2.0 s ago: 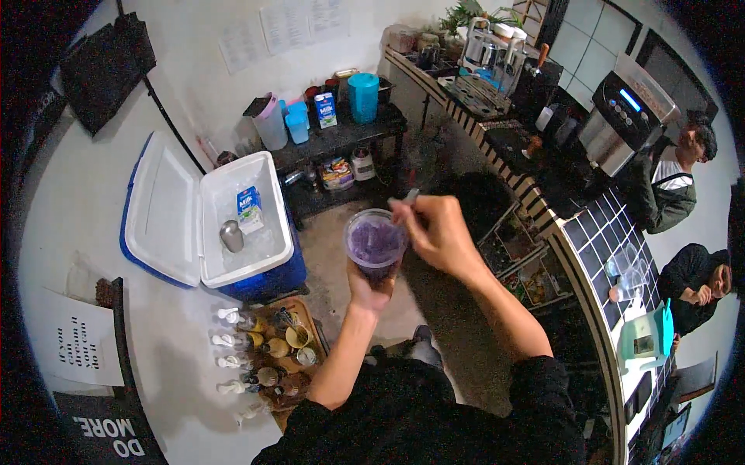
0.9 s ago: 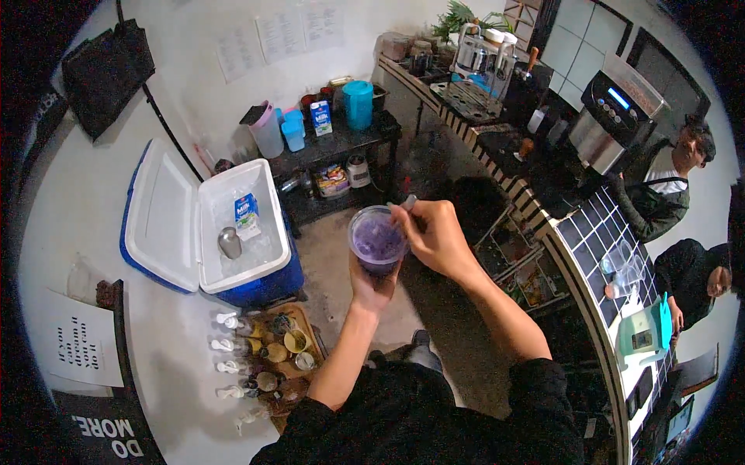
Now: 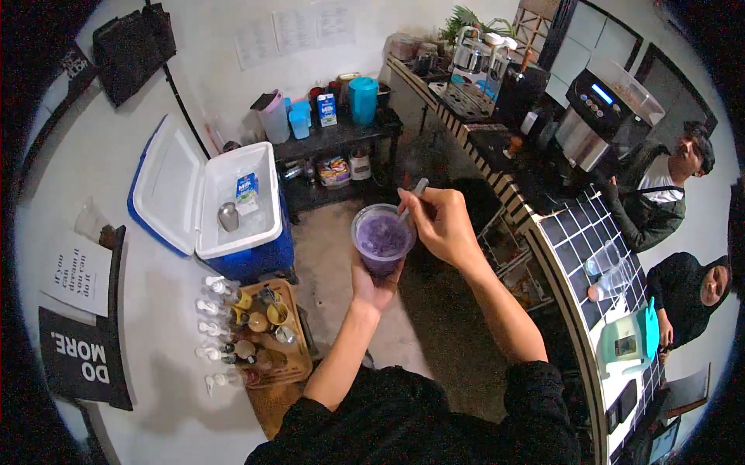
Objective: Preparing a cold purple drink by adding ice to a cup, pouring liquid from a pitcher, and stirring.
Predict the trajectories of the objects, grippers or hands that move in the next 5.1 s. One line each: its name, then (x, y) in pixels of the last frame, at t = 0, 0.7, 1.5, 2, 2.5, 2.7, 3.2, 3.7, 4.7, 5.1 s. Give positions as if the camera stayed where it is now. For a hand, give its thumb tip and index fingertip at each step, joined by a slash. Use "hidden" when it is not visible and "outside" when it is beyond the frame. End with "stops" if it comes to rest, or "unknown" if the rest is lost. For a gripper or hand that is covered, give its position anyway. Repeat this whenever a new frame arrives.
clear plastic cup of purple drink: (382, 238) (419, 271) (430, 268) (434, 271) (436, 271) (436, 272) (440, 275) (437, 276) (444, 270) (450, 270)
long metal spoon: (409, 207) (459, 253) (479, 253) (485, 260) (487, 259) (487, 265) (486, 263) (482, 264) (490, 272) (500, 261)
left hand: (355, 238)/(381, 226) (391, 271)/(415, 259) (401, 270)/(423, 258) (404, 271)/(427, 260) (403, 274)/(429, 264) (405, 273)/(430, 265) (408, 276)/(429, 267) (405, 279)/(428, 270) (414, 273)/(438, 265) (422, 270)/(446, 262)
right hand: (403, 199)/(407, 212) (456, 239)/(456, 253) (480, 236)/(476, 253) (490, 240)/(482, 256) (497, 238)/(486, 256) (498, 241)/(487, 259) (492, 242)/(487, 257) (490, 243)/(484, 261) (499, 251)/(491, 267) (506, 246)/(499, 261)

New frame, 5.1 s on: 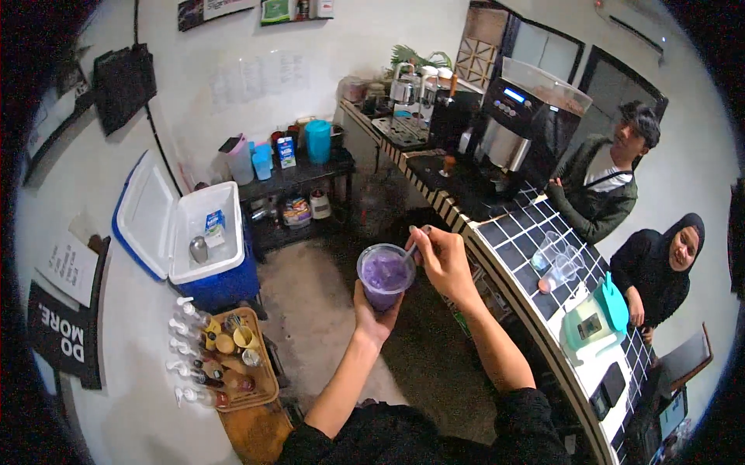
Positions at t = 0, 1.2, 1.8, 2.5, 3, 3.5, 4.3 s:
clear plastic cup of purple drink: (384, 276) (333, 252) (332, 244) (336, 221) (340, 183) (333, 163) (337, 172)
long metal spoon: (412, 249) (334, 223) (331, 212) (356, 189) (355, 149) (350, 123) (358, 135)
left hand: (358, 277)/(380, 269) (303, 252)/(326, 243) (308, 247)/(329, 240) (314, 226)/(345, 226) (369, 195)/(351, 162) (350, 156)/(352, 139) (349, 170)/(358, 151)
right hand: (413, 233)/(413, 251) (338, 201)/(340, 223) (327, 196)/(335, 208) (332, 230)/(339, 183) (329, 183)/(343, 144) (349, 96)/(353, 109) (361, 105)/(361, 127)

